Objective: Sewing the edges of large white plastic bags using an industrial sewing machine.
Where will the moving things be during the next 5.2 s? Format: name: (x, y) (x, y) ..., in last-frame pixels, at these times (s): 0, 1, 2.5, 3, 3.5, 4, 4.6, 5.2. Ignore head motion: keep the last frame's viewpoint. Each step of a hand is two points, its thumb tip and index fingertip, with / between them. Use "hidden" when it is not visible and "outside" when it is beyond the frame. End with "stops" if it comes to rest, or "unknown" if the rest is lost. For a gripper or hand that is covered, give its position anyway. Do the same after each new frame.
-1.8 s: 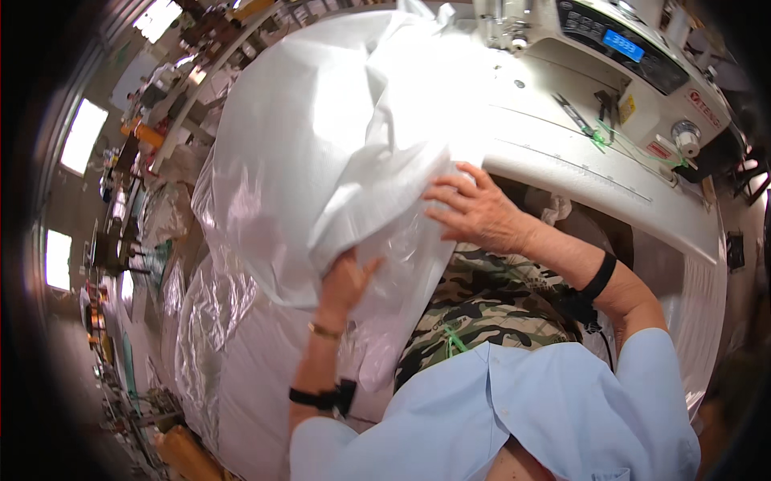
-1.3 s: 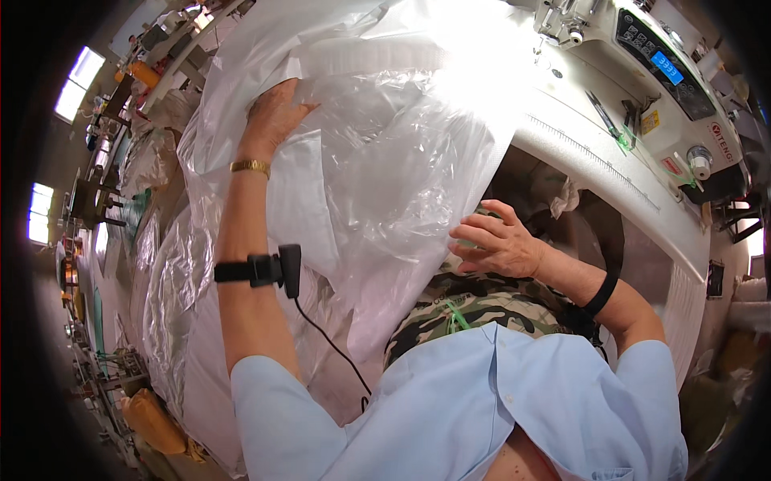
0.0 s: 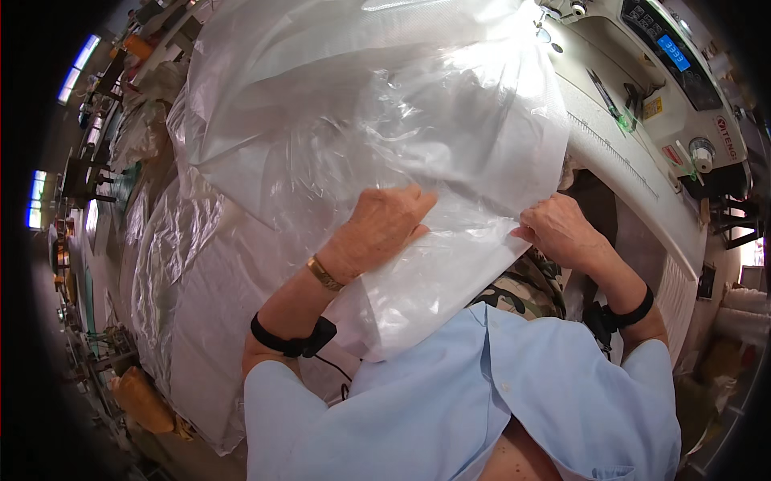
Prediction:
large white plastic bag with clear liner: (385, 156) (371, 173) (369, 166) (384, 179) (378, 127) (373, 103) (391, 73) (389, 74)
left hand: (419, 223)/(418, 206) (445, 191)/(447, 172) (159, 253)/(169, 250) (173, 350)/(171, 352) (404, 220)/(403, 215) (420, 165)/(416, 161) (329, 130)/(320, 122) (335, 230)/(327, 221)
right hand: (518, 234)/(537, 231) (519, 187)/(518, 183) (584, 170)/(588, 158) (657, 209)/(662, 203) (460, 108)/(443, 115) (375, 25)/(357, 41) (494, 74)/(482, 65) (482, 82)/(478, 77)

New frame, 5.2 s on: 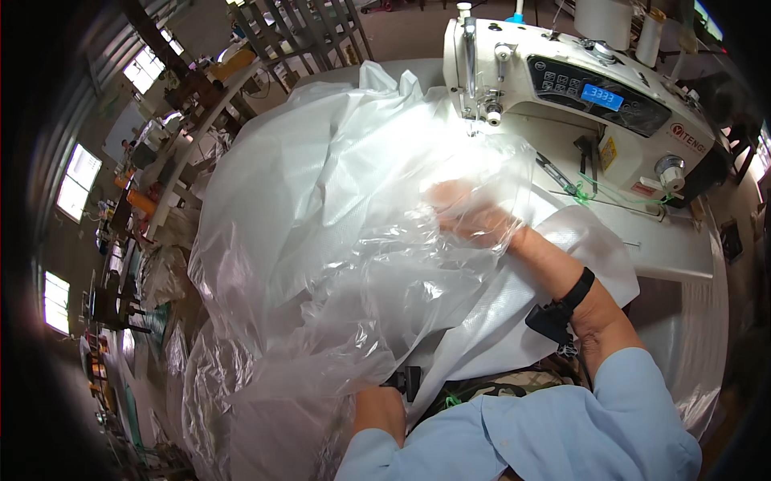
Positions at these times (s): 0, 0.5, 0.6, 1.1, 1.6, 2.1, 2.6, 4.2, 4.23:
large white plastic bag with clear liner: (361, 234) (312, 202) (305, 161) (298, 182) (331, 184) (330, 169) (323, 193) (336, 232) (341, 227)
left hand: (361, 371)/(353, 364) (305, 319)/(300, 316) (297, 300)/(293, 297) (267, 314)/(265, 311) (284, 296)/(281, 294) (282, 266)/(281, 265) (272, 281)/(271, 279) (217, 431)/(199, 397) (293, 434)/(271, 393)
right hand: (438, 223)/(433, 218) (415, 249)/(401, 224) (412, 251)/(399, 230) (371, 221)/(371, 202) (439, 257)/(432, 234) (412, 277)/(402, 245) (383, 325)/(364, 295) (450, 335)/(440, 337) (448, 334)/(440, 338)

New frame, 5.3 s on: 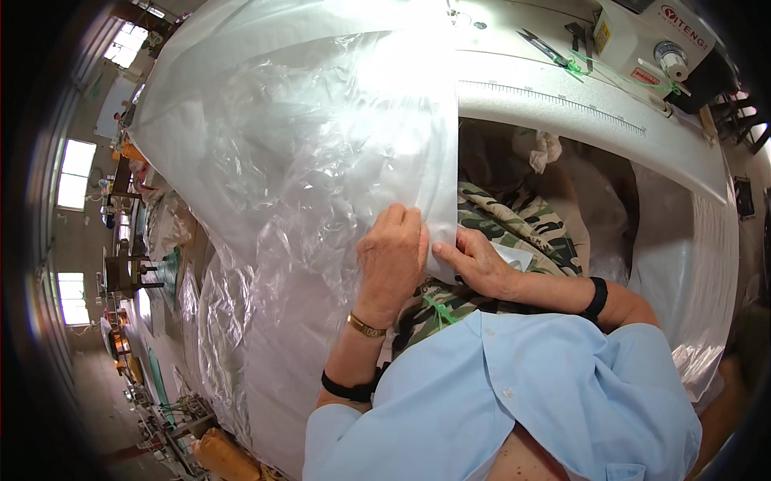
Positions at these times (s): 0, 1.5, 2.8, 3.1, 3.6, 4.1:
large white plastic bag with clear liner: (313, 132) (299, 146) (300, 161) (301, 169) (303, 153) (314, 96)
left hand: (420, 225)/(416, 218) (417, 240)/(413, 240) (439, 260)/(438, 258) (436, 259)/(433, 256) (422, 274)/(427, 235) (435, 245)/(449, 231)
right hand: (434, 246)/(432, 248) (386, 255)/(378, 253) (395, 156)/(373, 134) (436, 78)/(419, 82) (450, 69)/(446, 64) (449, 60)/(453, 52)

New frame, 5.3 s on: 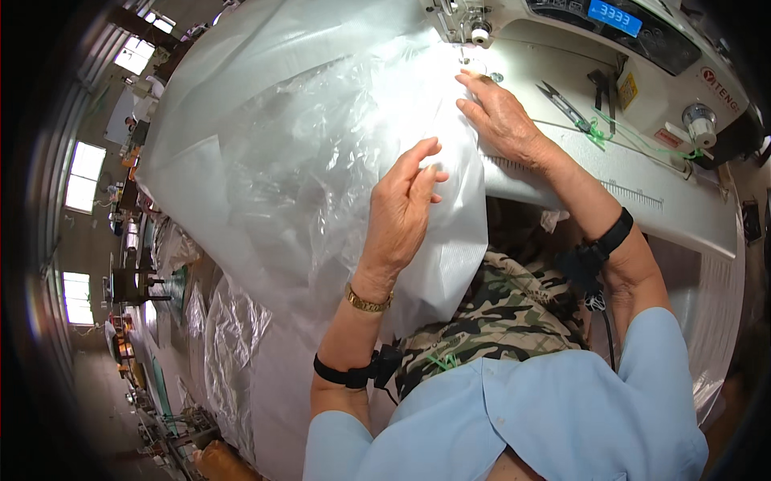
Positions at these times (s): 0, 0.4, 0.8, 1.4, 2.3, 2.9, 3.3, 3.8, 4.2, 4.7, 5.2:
large white plastic bag with clear liner: (319, 162) (328, 188) (344, 218) (347, 239) (342, 221) (315, 202) (306, 198) (315, 239) (318, 233) stops
left hand: (432, 170)/(434, 144) (463, 290)/(443, 249) (445, 342)/(436, 338) (451, 344)/(458, 331) (481, 364)/(490, 354) (443, 303)/(407, 277) (357, 333)/(338, 310) (444, 353)/(462, 323) (418, 312)/(446, 304) (453, 323)/(450, 310) (456, 328)/(446, 307)
right hand: (459, 106)/(459, 80) (495, 240)/(487, 218) (492, 303)/(483, 299) (488, 312)/(477, 303) (481, 324)/(463, 340) (458, 334)/(436, 351) (433, 325)/(429, 339) (436, 340)/(430, 352) (443, 344)/(441, 357) (454, 350)/(469, 359) (465, 355)/(485, 357)

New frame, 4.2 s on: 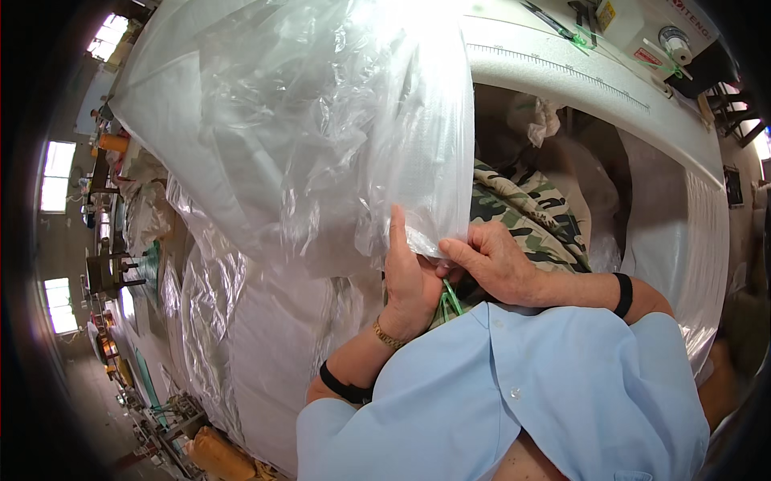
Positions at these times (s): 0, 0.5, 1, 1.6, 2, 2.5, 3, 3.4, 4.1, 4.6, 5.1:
large white plastic bag with clear liner: (301, 120) (304, 123) (300, 122) (300, 127) (305, 85) (300, 62) (290, 75) (287, 75) (302, 45) (296, 34) (284, 31)
left hand: (411, 208)/(441, 205) (451, 223)/(445, 213) (454, 229)/(440, 210) (492, 319)/(506, 296) (442, 261)/(451, 253) (452, 258)/(460, 255) (452, 257)/(457, 259) (443, 257)/(447, 252) (438, 184)/(439, 189) (439, 87)/(439, 83) (444, 11)/(436, 16)
right hand: (443, 243)/(439, 264) (455, 252)/(472, 264) (465, 263)/(489, 264) (450, 223)/(459, 246) (442, 221)/(441, 244) (445, 63)/(460, 61) (480, 23)/(482, 6) (461, 37)/(458, 14) (445, 47)/(447, 17) (446, 52)/(444, 17) (457, 26)/(446, 14)

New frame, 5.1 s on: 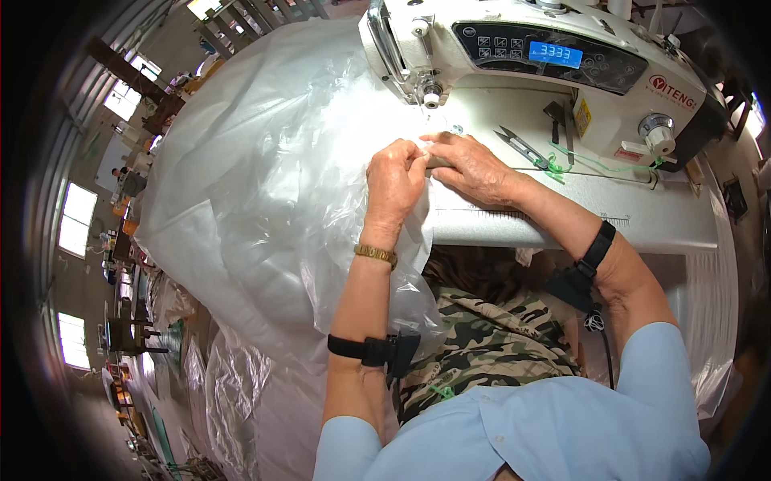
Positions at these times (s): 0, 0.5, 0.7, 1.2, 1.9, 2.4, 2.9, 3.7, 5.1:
large white plastic bag with clear liner: (283, 192) (293, 192) (281, 187) (274, 175) (270, 185) (268, 186) (268, 187) (266, 180) (266, 190)
left hand: (425, 156)/(418, 161) (421, 226)/(390, 193) (320, 221)/(309, 204) (415, 260)/(403, 229) (428, 158)/(421, 158) (429, 152)/(418, 150) (420, 156)/(420, 154) (417, 154)/(417, 154) (409, 153)/(412, 151)
right hand: (439, 170)/(428, 154) (441, 161)/(447, 159) (444, 163)/(449, 164) (446, 171)/(447, 170) (437, 159)/(447, 158) (439, 153)/(447, 147) (443, 156)/(445, 154) (452, 154)/(446, 151) (449, 148)/(442, 142)

